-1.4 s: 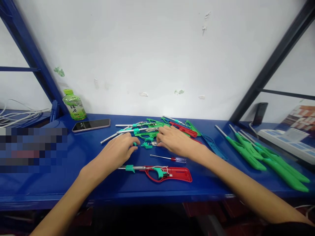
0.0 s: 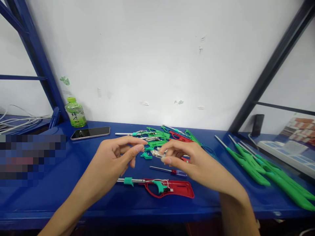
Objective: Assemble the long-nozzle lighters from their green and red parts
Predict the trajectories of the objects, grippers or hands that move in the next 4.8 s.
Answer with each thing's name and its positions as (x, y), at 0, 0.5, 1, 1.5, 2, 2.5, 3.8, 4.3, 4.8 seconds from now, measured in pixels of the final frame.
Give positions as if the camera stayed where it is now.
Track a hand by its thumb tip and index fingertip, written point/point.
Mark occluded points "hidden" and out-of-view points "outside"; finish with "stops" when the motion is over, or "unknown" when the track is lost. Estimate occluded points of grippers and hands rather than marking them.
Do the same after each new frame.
small clear lighter fuel tank: (158, 155) (157, 156) (156, 155) (156, 157) (156, 157) (156, 155) (153, 156) (152, 153) (154, 151)
tiny metal valve lever: (146, 146) (149, 154) (148, 153) (149, 154) (148, 154) (149, 153) (146, 155) stops
left hand: (148, 144)/(146, 146) (152, 149)/(153, 156) (149, 148)/(148, 152) (149, 148)/(146, 154) (150, 148)/(146, 153) (152, 148)/(148, 154) (144, 146)/(134, 163) (144, 143)/(137, 158) (146, 144)/(139, 150)
right hand: (160, 158)/(158, 160) (159, 157)/(155, 161) (159, 156)/(156, 159) (158, 157)/(155, 159) (158, 158)/(155, 160) (158, 155)/(154, 156) (156, 157)/(150, 159) (155, 155)/(150, 153) (155, 151)/(155, 149)

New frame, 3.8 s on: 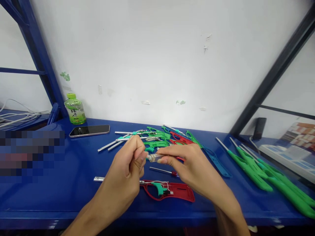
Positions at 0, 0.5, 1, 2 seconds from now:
small clear lighter fuel tank: (155, 157) (153, 154) (156, 152) (180, 180)
left hand: (146, 146)/(135, 164) (146, 143)/(138, 159) (147, 144)/(141, 151) (161, 181)/(165, 188)
right hand: (158, 158)/(151, 160) (157, 156)/(152, 154) (157, 152)/(157, 150) (172, 181)/(177, 188)

